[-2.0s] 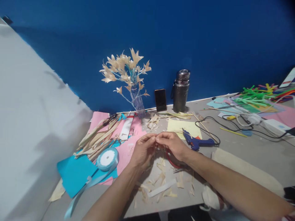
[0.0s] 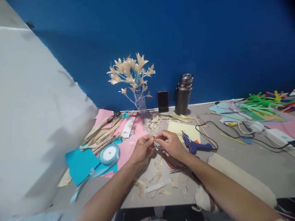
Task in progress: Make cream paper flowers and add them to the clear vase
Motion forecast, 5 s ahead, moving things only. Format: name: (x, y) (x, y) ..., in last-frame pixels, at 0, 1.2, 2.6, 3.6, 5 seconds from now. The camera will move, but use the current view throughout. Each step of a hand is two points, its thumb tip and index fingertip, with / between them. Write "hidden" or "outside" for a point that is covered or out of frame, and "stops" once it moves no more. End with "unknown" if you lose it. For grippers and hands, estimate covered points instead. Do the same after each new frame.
left hand: (155, 138)/(153, 143) (147, 132)/(146, 135) (150, 136)/(149, 138) (157, 141)/(155, 144) (155, 139)/(154, 142)
right hand: (157, 140)/(155, 141) (159, 139)/(158, 140) (159, 139)/(157, 140) (160, 132)/(160, 134) (162, 182)/(160, 183)

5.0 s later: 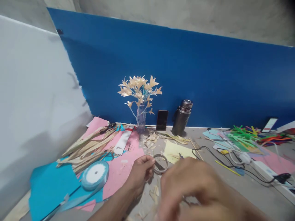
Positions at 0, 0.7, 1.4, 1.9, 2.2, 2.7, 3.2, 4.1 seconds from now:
right hand: (174, 219)/(168, 220) (165, 136)/(165, 135) (159, 137)/(160, 137) (163, 136)/(163, 137) (159, 153)/(157, 152) (160, 156)/(158, 155) (163, 151)/(163, 155) (162, 153)/(163, 158)

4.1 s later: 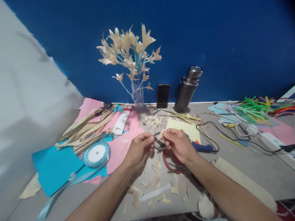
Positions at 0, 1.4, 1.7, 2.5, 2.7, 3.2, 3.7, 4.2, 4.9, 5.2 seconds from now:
small cream petal: (161, 135) (162, 137) (160, 137) (155, 139) (156, 139) (157, 140) (159, 136) (160, 134) (158, 135) (158, 136)
left hand: (156, 139)/(153, 139) (158, 139)/(154, 141) (154, 136)/(151, 138) (152, 135)/(148, 136) (153, 135)/(148, 136) (154, 136)/(150, 138) (154, 136)/(150, 139) (159, 140)/(155, 142) (160, 142)/(156, 143) (161, 142)/(157, 144)
right hand: (162, 132)/(164, 138) (165, 128)/(162, 137) (163, 137)/(164, 141) (163, 141)/(160, 140) (162, 142)/(160, 144) (161, 139)/(161, 147) (158, 140)/(161, 142) (159, 137)/(162, 141) (158, 139)/(160, 141) (158, 140)/(160, 142)

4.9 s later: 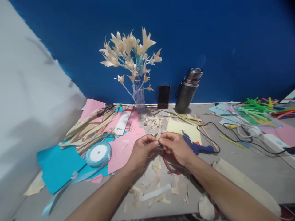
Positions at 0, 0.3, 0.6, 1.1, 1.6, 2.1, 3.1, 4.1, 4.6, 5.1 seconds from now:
left hand: (160, 142)/(156, 143) (161, 143)/(157, 145) (161, 143)/(156, 145) (161, 143)/(156, 146) (160, 142)/(156, 145) (160, 142)/(156, 144) (158, 141)/(155, 143) (154, 141)/(157, 142) (153, 140)/(155, 144) (157, 139)/(154, 141)

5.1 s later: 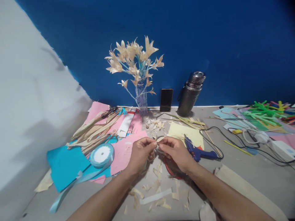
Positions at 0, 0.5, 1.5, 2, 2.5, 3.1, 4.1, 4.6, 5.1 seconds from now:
small cream petal: (161, 139) (162, 141) (162, 142) (163, 142) (163, 142) (163, 144) (165, 145) (166, 151) (167, 152)
left hand: (158, 143)/(155, 145) (158, 145)/(157, 148) (156, 144)/(155, 147) (155, 143)/(157, 147) (156, 144)/(156, 147) (157, 142)/(153, 143) (161, 147)/(158, 148) (162, 149)/(161, 151) (162, 150)/(162, 152)
right hand: (159, 146)/(159, 146) (159, 144)/(162, 149) (158, 147)/(156, 149) (161, 146)/(161, 148) (160, 147)/(160, 149) (162, 140)/(167, 145) (167, 133)/(164, 138) (195, 137)/(197, 140) (194, 142)/(197, 146)

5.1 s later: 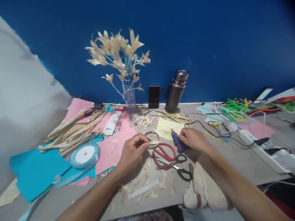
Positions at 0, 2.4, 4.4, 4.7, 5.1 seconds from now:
small cream petal: (153, 145) hidden hidden (156, 125) (157, 125)
blue hot glue gun: (180, 144) (180, 144) (203, 123) (187, 127) (180, 127)
right hand: (179, 135)/(182, 138) (159, 102)/(159, 102) (195, 132)/(191, 129) (182, 137)/(178, 134) (178, 137)/(175, 135)

